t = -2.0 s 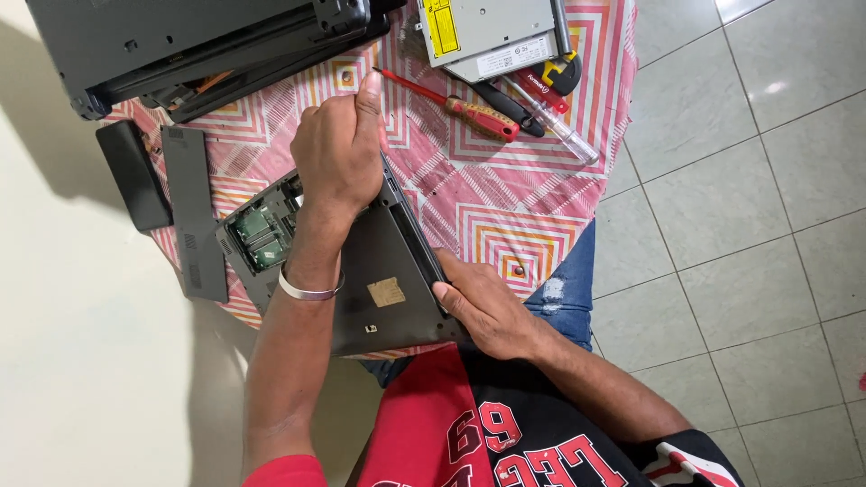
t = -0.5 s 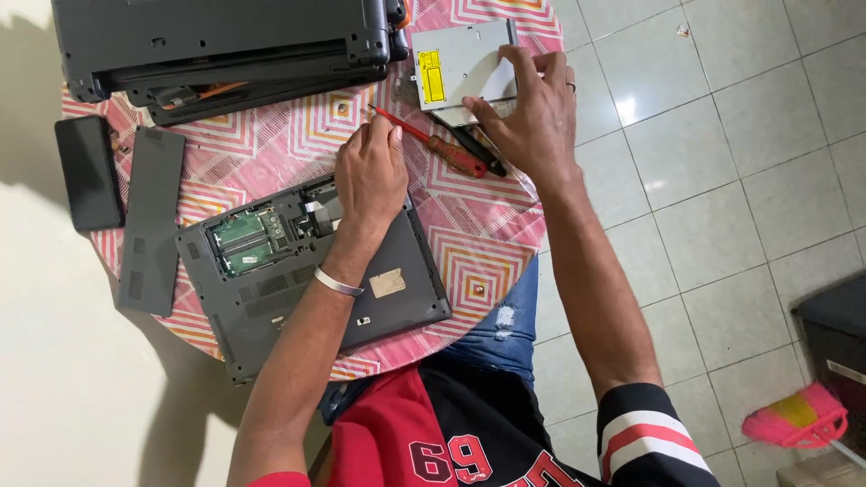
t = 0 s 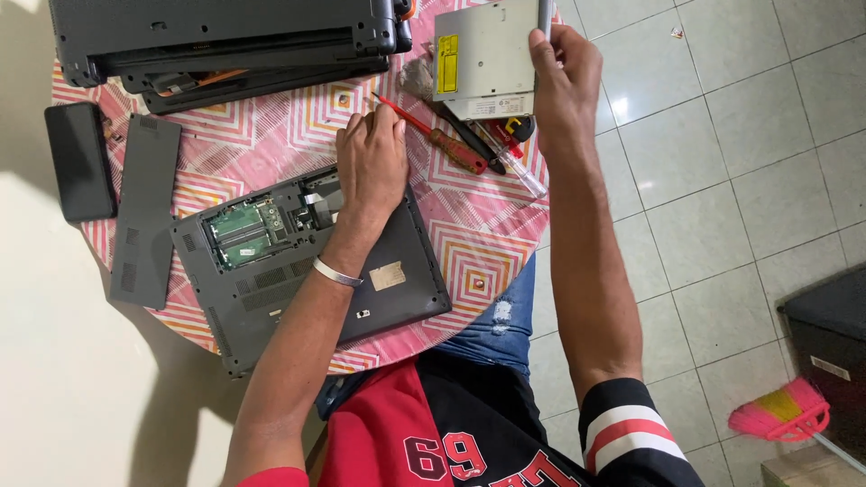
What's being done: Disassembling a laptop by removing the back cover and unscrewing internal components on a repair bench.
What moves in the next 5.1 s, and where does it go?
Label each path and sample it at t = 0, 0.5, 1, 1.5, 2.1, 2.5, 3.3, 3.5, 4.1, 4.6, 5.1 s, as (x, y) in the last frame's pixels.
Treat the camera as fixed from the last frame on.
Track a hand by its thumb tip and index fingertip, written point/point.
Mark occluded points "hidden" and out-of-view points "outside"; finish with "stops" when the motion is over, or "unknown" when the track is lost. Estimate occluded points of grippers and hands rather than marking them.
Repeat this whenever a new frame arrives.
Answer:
dark gray laptop with open bays: (311, 268) (311, 268) (311, 268) (293, 272) (288, 267) (271, 266) (271, 266) (271, 266) (271, 266) (262, 274) (256, 283)
silver optical drive with yellow label: (490, 54) (496, 233) (462, 261) (445, 264) (444, 270) (513, 245) (446, 254) (441, 256) (444, 260) (437, 263) (453, 253)
clear-handled long screwdriver: (521, 170) (521, 170) (521, 170) (521, 170) (521, 170) (521, 170) (521, 170) (521, 170) (511, 151) (458, 191) (494, 197)
left hand: (398, 124)/(396, 126) (411, 125)/(409, 144) (422, 134)/(421, 145) (408, 134)/(403, 144) (412, 135)/(405, 140) (378, 138)/(375, 150) (310, 142)/(311, 131) (303, 154)/(303, 148) (182, 286)/(172, 276) (172, 321)/(153, 319) (175, 323)/(156, 320)
right hand: (534, 30)/(531, 56) (542, 221)/(526, 224) (500, 248)/(489, 244) (484, 253)/(471, 248) (472, 265)/(470, 251) (545, 235)/(533, 235) (475, 255)/(493, 212) (482, 252)/(488, 215) (526, 178)/(536, 161) (462, 215)/(481, 200) (473, 236)/(514, 209)

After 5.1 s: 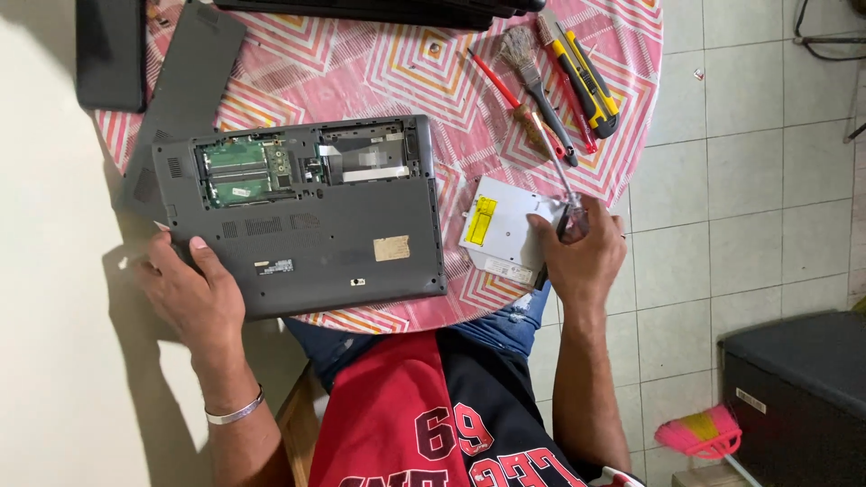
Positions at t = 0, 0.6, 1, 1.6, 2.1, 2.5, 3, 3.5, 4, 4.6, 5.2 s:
dark gray laptop with open bays: (300, 219) (336, 262) (355, 263) (356, 256) stops
silver optical drive with yellow label: (511, 230) (539, 244) (542, 226) (542, 221) (538, 218) (537, 217) (534, 218) (532, 218) (537, 217) stops
clear-handled long screwdriver: (563, 183) (627, 219) (634, 207) (631, 197) (625, 194) (622, 194) (620, 193) (616, 194) (621, 189) stops
dark laptop access cover panel: (184, 103) (184, 103) (184, 103) (182, 115) (126, 79) (53, 90) (107, 83) (115, 75) stops
left hand: (194, 246)/(170, 239) (242, 306)/(217, 294) (254, 316)/(242, 307) (189, 199)/(129, 144) (98, 141)/(80, 123) (2, 113)/outside (87, 136)/(34, 110) (150, 58)/(146, 41) (172, 37)/(154, 11) (160, 41)/(164, 29) (142, 28)/(155, 16)
right hand: (533, 218)/(578, 199) (564, 246)/(600, 233) (573, 224)/(603, 224) (571, 215)/(599, 220) (568, 215)/(594, 216) (566, 216)/(593, 215) stops

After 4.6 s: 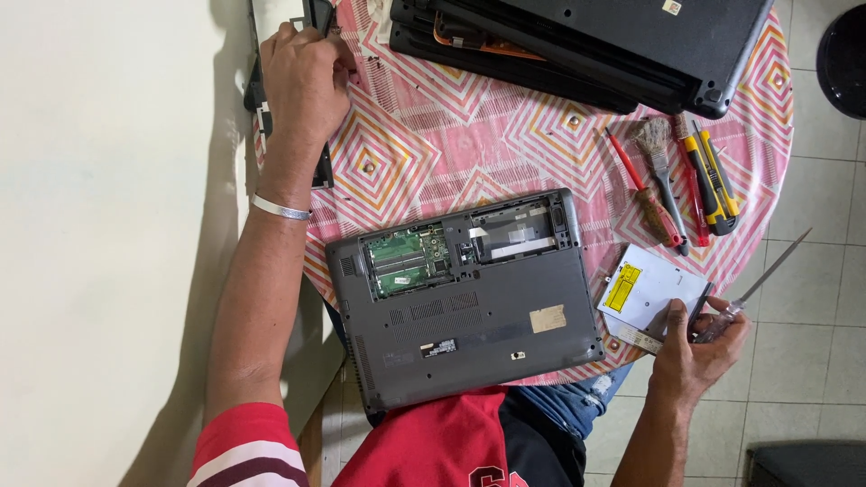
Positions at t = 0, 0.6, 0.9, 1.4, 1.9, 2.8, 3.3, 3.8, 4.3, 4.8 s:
silver optical drive with yellow label: (654, 298) (653, 296) (654, 297) (654, 298) (659, 300) (674, 178) stops
clear-handled long screwdriver: (752, 291) (750, 290) (751, 288) (751, 290) (787, 301) (807, 176) (772, 207) (586, 397) (604, 424) (648, 293)
left hand: (340, 69)/(349, 61) (333, 57)/(347, 50) (336, 63)/(349, 60) (341, 66)/(341, 63) (338, 68)/(333, 75) (483, 327)/(493, 328) (452, 344)/(448, 339) (492, 363)/(499, 358) (517, 378)/(520, 373) (485, 336)/(488, 345)
right hand: (682, 300)/(707, 305) (681, 300)/(709, 306) (682, 299)/(710, 306) (683, 300)/(712, 307) (694, 306)/(736, 318) (730, 187)/(766, 191) (741, 250)/(732, 239) (627, 443)/(622, 400) (645, 464)/(635, 427) (662, 331)/(663, 309)

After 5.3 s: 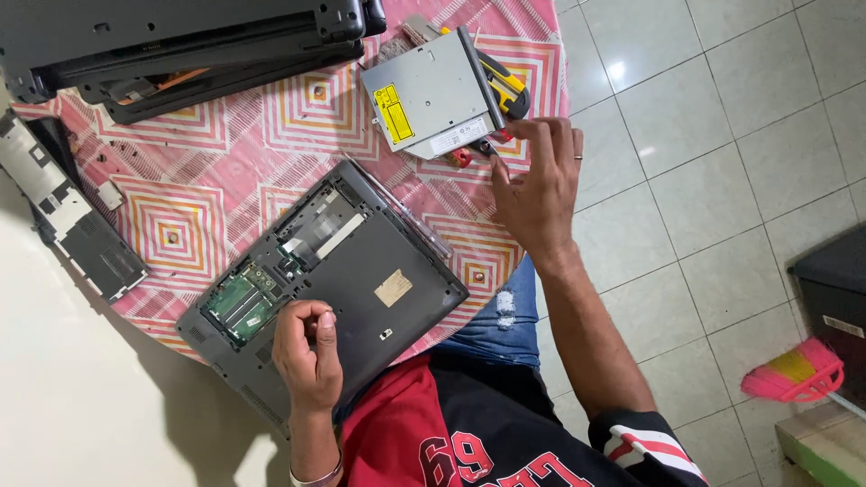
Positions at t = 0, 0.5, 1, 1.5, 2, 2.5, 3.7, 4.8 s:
silver optical drive with yellow label: (430, 92) (428, 95) (418, 96) (412, 72) (408, 72) (404, 81) (357, 105) (250, 137)
red-shaft screwdriver with worn handle: (457, 157) (457, 157) (457, 157) (457, 157) (457, 157) (457, 157) (457, 157) (393, 158)
translucent red pen-like tool: (503, 135) (503, 135) (503, 135) (503, 135) (503, 135) hidden (471, 112) (481, 114)
left hand: (323, 317)/(328, 316) (322, 313)/(327, 312) (322, 315)/(326, 314) (322, 315)/(326, 314) (315, 313)/(317, 313) (114, 198)/(108, 198) (330, 144)/(354, 105) (256, 203)/(251, 153)
right hand: (489, 158)/(510, 130) (470, 156)/(502, 122) (473, 135)/(474, 105) (469, 66)/(462, 48) (463, 74)/(455, 53) (475, 120)/(464, 86) (506, 155)/(496, 132) (409, 197)/(416, 165)

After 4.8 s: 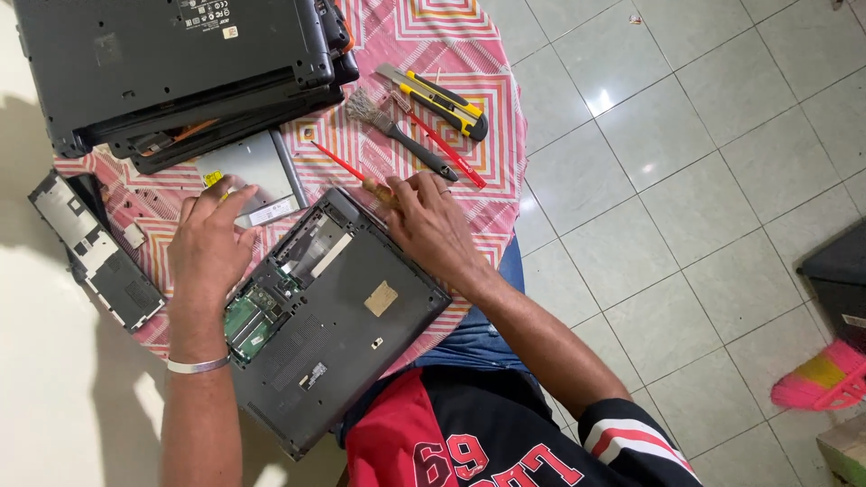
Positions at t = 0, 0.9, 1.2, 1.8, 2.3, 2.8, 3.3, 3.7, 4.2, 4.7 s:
red-shaft screwdriver with worn handle: (368, 183) (532, 210) (517, 231) (450, 301) (433, 230) (396, 205) (373, 217) (362, 227) (341, 225) (309, 233)
left hand: (257, 235)/(251, 191) (426, 135)/(423, 131) (404, 206)/(399, 209) (359, 291)/(347, 289) (376, 233)/(373, 234) (362, 235)/(370, 236) (363, 235)/(372, 231) (364, 237)/(371, 233) (359, 233)/(365, 226) (359, 237)/(360, 226)
right hand: (387, 217)/(391, 188) (551, 226)/(551, 217) (542, 248)/(547, 236) (488, 309)/(493, 296) (454, 227)/(478, 198) (410, 209)/(421, 186) (384, 221)/(385, 201) (374, 235)/(363, 213) (346, 231)/(329, 212) (307, 252)/(301, 205)

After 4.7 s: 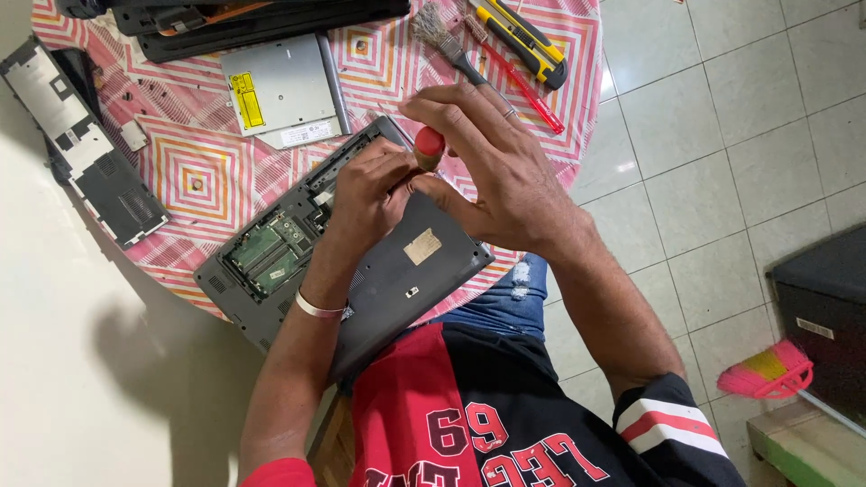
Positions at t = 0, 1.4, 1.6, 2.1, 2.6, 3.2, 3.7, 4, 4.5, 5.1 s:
left hand: (415, 174)/(425, 161) (429, 172)/(431, 159) (434, 175)/(435, 157) (428, 172)/(426, 158) (433, 174)/(433, 159) (422, 168)/(425, 158) (415, 168)/(414, 166) (411, 174)/(413, 174) (409, 167)/(395, 185) (416, 168)/(415, 157)
right hand: (409, 176)/(408, 118) (440, 167)/(394, 132) (412, 160)/(403, 127) (407, 158)/(382, 111) (401, 152)/(378, 114) (407, 147)/(361, 97) (392, 146)/(352, 112) (385, 153)/(355, 106) (392, 151)/(356, 125) (405, 145)/(388, 117)

